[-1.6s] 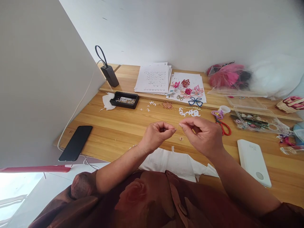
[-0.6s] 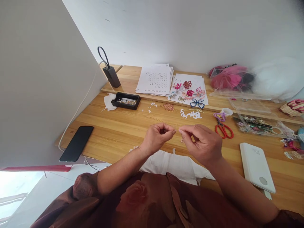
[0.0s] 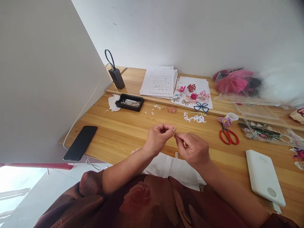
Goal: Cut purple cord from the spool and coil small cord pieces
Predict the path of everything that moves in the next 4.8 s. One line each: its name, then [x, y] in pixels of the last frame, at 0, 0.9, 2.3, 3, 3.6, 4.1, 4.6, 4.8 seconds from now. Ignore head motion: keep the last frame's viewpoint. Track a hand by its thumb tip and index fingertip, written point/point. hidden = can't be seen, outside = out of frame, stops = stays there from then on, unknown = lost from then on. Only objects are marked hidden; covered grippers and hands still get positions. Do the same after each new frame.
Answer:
thin gold thread-wrapped cord piece: [176, 131] [176, 132] [175, 131] [177, 131] [178, 131] [181, 134] stops
left hand: [178, 128]/[174, 130] [179, 129]/[175, 131] [175, 130]/[173, 131] [180, 130]/[175, 133] [180, 133]/[177, 133] [185, 136]/[179, 135] stops
right hand: [178, 136]/[175, 138] [175, 134]/[177, 136] [179, 138]/[177, 140] [178, 131]/[179, 132] [179, 131]/[180, 134] [182, 133]/[184, 136] stops

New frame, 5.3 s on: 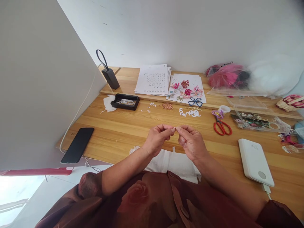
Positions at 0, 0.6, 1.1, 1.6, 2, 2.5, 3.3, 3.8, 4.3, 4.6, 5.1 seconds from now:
right hand: [176, 127]/[179, 131] [175, 127]/[178, 130] [172, 135]/[171, 136] [182, 126]/[180, 128] [173, 135]/[175, 137] [176, 141]/[173, 144] [175, 126]/[177, 128] [180, 136]/[176, 137] [172, 132]/[175, 134] [173, 141]/[172, 143] [179, 125]/[178, 128]

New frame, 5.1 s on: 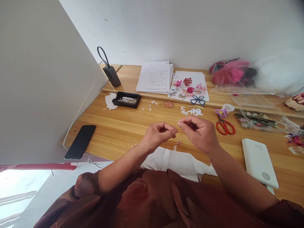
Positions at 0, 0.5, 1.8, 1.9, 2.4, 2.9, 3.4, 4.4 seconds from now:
thin gold thread-wrapped cord piece: [177, 131] [173, 129] [178, 132] [176, 129] [175, 126] [174, 123] [179, 129] [177, 126]
left hand: [179, 131]/[173, 133] [175, 126]/[170, 129] [179, 131]/[173, 133] [178, 128]/[172, 131] [178, 125]/[172, 128] [175, 121]/[171, 124] [179, 128]/[175, 129] [178, 125]/[173, 128]
right hand: [179, 124]/[179, 127] [174, 139]/[173, 141] [178, 122]/[179, 124] [175, 125]/[177, 126] [180, 128]/[177, 130] [173, 128]/[175, 132] [179, 120]/[179, 121] [176, 122]/[178, 125]

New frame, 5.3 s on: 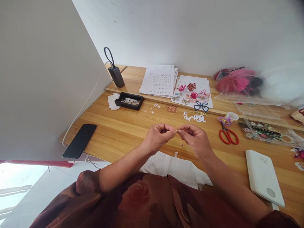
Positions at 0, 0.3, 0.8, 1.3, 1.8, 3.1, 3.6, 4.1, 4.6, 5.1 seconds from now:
left hand: [181, 131]/[174, 133] [178, 128]/[173, 131] [181, 132]/[177, 134] [177, 128]/[173, 130] [179, 130]/[174, 132] [179, 127]/[176, 130] [180, 128]/[176, 131] [178, 125]/[175, 129] [180, 128]/[177, 131] [180, 129]/[177, 132]
right hand: [176, 130]/[178, 132] [178, 141]/[175, 143] [179, 127]/[180, 130] [177, 140]/[173, 141] [177, 131]/[180, 135] [179, 131]/[180, 130] [183, 127]/[183, 132] [183, 131]/[185, 126] [180, 131]/[182, 127] [180, 130]/[179, 129]

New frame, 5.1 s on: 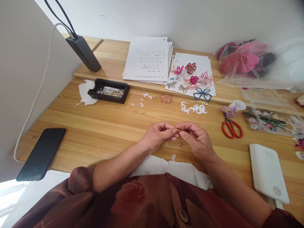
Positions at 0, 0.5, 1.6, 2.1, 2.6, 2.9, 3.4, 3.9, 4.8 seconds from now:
thin gold thread-wrapped cord piece: [178, 130] [179, 130] [179, 130] [178, 130] [177, 132] [176, 130] [175, 126] [178, 132] [184, 149]
left hand: [180, 130]/[175, 132] [181, 130]/[176, 132] [181, 132]/[175, 133] [180, 133]/[175, 133] [177, 134]/[174, 134] [179, 132]/[174, 132] [178, 126]/[173, 128] [183, 133]/[175, 134] [192, 157]/[181, 153]
right hand: [180, 131]/[178, 129] [182, 130]/[179, 129] [182, 129]/[180, 129] [179, 128]/[180, 130] [180, 131]/[179, 134] [181, 128]/[178, 127] [176, 131]/[179, 120] [180, 136]/[180, 134] [185, 146]/[185, 144]

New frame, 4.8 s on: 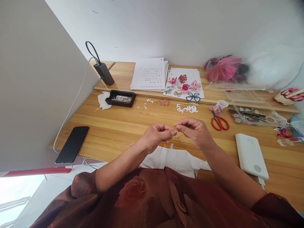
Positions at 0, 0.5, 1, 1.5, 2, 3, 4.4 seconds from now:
thin gold thread-wrapped cord piece: [174, 130] [173, 129] [172, 129] [171, 127] [169, 128] stops
left hand: [179, 133]/[173, 134] [178, 131]/[172, 133] [179, 134]/[173, 135] [173, 125]/[168, 127] [170, 127]/[168, 128] [173, 126]/[168, 128] [171, 125]/[167, 127]
right hand: [174, 126]/[176, 128] [174, 127]/[175, 129] [171, 127]/[173, 128] [172, 129]/[173, 131] [173, 134]/[170, 137] [169, 127]/[172, 128] [170, 131]/[169, 133]

